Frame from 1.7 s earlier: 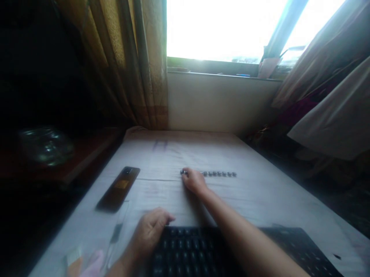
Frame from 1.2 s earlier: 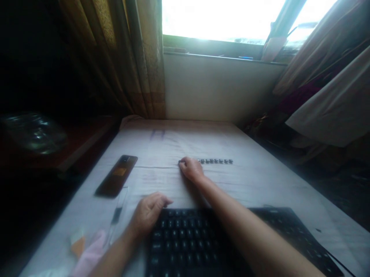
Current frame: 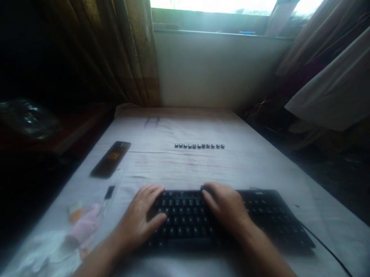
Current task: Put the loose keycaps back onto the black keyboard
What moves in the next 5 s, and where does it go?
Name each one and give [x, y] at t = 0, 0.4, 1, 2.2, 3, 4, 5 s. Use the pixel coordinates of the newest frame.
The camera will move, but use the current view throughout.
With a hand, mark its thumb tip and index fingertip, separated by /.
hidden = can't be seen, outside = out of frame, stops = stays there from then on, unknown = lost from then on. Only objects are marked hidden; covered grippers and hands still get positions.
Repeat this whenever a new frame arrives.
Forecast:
small black keycap: [202, 188] [205, 196] [182, 206] [175, 200] [175, 200] [168, 184] [168, 184]
black wired keyboard: [221, 218] [226, 231] [222, 234] [214, 228] [214, 228] [204, 205] [200, 206]
left hand: [162, 213]/[163, 189] [161, 226]/[163, 199] [168, 225]/[178, 210] [175, 228]/[179, 207] [177, 226]/[180, 206] [153, 188]/[154, 173] [142, 202]/[145, 175]
right hand: [207, 191]/[203, 190] [210, 200]/[206, 198] [189, 207]/[184, 206] [182, 201]/[179, 203] [181, 202]/[179, 208] [188, 183]/[186, 185] [183, 227]/[179, 227]

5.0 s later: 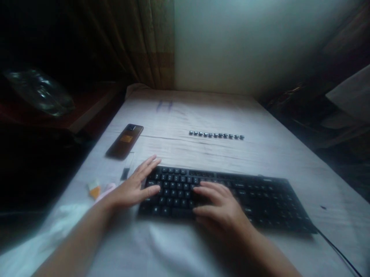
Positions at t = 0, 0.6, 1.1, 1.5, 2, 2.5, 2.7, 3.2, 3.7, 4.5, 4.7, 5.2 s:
long black spacebar keycap: [186, 213] [186, 213] [186, 213] [186, 213] [186, 213] [186, 213] [189, 213] [187, 213] [192, 195] [189, 204] [192, 205] [193, 206]
left hand: [157, 186]/[159, 160] [155, 179]/[159, 161] [156, 181]/[160, 164] [156, 183]/[161, 165] [156, 183]/[161, 166] [157, 183]/[161, 166] [157, 183]/[161, 166] [157, 183]/[161, 167] [178, 209]/[182, 189] [177, 209]/[180, 204] [182, 211]/[188, 202] [184, 211]/[192, 208]
right hand: [198, 214]/[194, 213] [199, 218]/[193, 216] [208, 210]/[202, 211] [208, 214]/[204, 215] [206, 215]/[199, 206] [206, 215]/[200, 215] [206, 215]/[200, 216] [207, 209]/[202, 214] [215, 200]/[208, 203] [211, 205]/[205, 205] stops

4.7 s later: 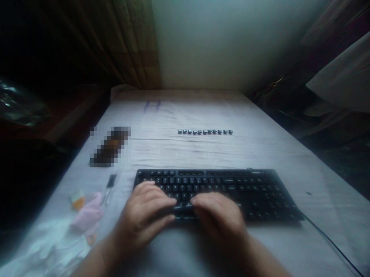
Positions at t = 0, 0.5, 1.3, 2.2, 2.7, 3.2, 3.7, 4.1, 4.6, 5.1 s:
long black spacebar keycap: [182, 206] [183, 207] [181, 210] [146, 177] [154, 161] [152, 163] [152, 163] [172, 192] [184, 197] [185, 197]
left hand: [170, 215]/[175, 205] [172, 215]/[180, 210] [174, 218]/[181, 209] [141, 185]/[142, 178] [151, 165]/[150, 162] [148, 165]/[147, 162] [148, 165]/[146, 163] [164, 191]/[167, 185] [172, 202]/[176, 196] [170, 199]/[176, 195]
right hand: [199, 207]/[193, 208] [199, 206]/[193, 206] [198, 208]/[191, 207] [200, 209]/[196, 201] [194, 197]/[193, 185] [192, 202]/[186, 199] [205, 197]/[198, 197] [205, 196]/[200, 189] [201, 200]/[195, 197] [202, 197]/[197, 195]

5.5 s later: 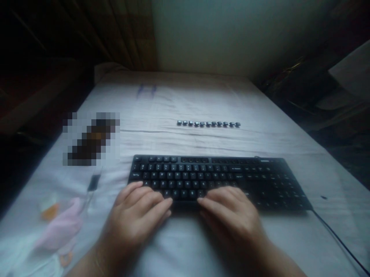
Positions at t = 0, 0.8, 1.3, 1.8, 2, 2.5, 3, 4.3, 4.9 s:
long black spacebar keycap: [185, 205] [186, 206] [186, 205] [187, 205] [188, 205] [187, 205] [184, 207] [187, 208] [182, 225]
left hand: [166, 208]/[172, 204] [163, 208]/[172, 205] [164, 209]/[172, 208] [160, 208]/[168, 208] [161, 207]/[167, 207] [166, 222]/[168, 208] [153, 206]/[160, 203] [156, 212]/[165, 210] [146, 199]/[145, 171]
right hand: [207, 206]/[201, 203] [207, 205]/[202, 206] [207, 205]/[202, 208] [215, 203]/[209, 205] [219, 202]/[212, 206] [211, 210]/[207, 210] [218, 204]/[210, 202] [217, 209]/[212, 209] [216, 158]/[209, 153]

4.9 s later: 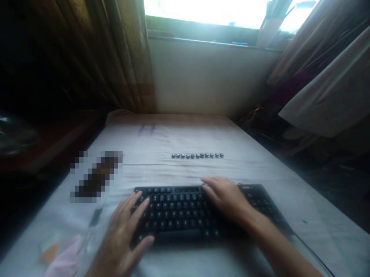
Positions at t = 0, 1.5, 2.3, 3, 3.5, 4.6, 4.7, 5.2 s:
small black keycap: [173, 155] [172, 156] [179, 197] stops
left hand: [145, 231]/[146, 202] [132, 219]/[140, 200] [140, 228]/[146, 208] [175, 226]/[176, 202] stops
right hand: [205, 187]/[200, 183] [175, 156]/[172, 156] [183, 201]/[178, 200] [180, 202]/[176, 201] [180, 201]/[175, 199] [180, 199]/[176, 201] [179, 199]/[176, 201] [184, 196]/[180, 199]

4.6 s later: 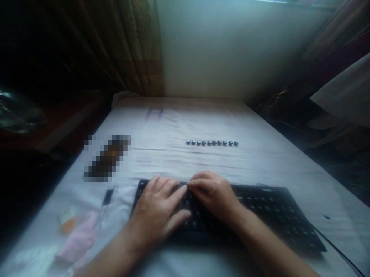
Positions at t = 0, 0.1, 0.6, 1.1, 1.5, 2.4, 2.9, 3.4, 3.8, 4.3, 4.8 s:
small black keycap: [188, 142] [188, 142] [188, 142] [188, 142] [188, 142] [188, 142] [188, 142] [187, 140] [196, 173] [197, 185] [195, 186]
left hand: [188, 210]/[187, 188] [188, 210]/[187, 188] [188, 210]/[187, 190] [186, 208]/[186, 189] [175, 198]/[176, 181] [151, 172]/[155, 182] [151, 172]/[154, 182] [150, 172]/[154, 182] [152, 172]/[155, 182] [147, 171]/[152, 176] [183, 207]/[189, 190]
right hand: [190, 185]/[186, 187] [190, 185]/[186, 187] [195, 183]/[191, 186] [198, 182]/[193, 184] [197, 182]/[192, 185] [196, 172]/[193, 174] [192, 142]/[188, 139] [190, 143]/[186, 143] [199, 175]/[195, 173] [200, 189]/[195, 188] [197, 187]/[193, 187]

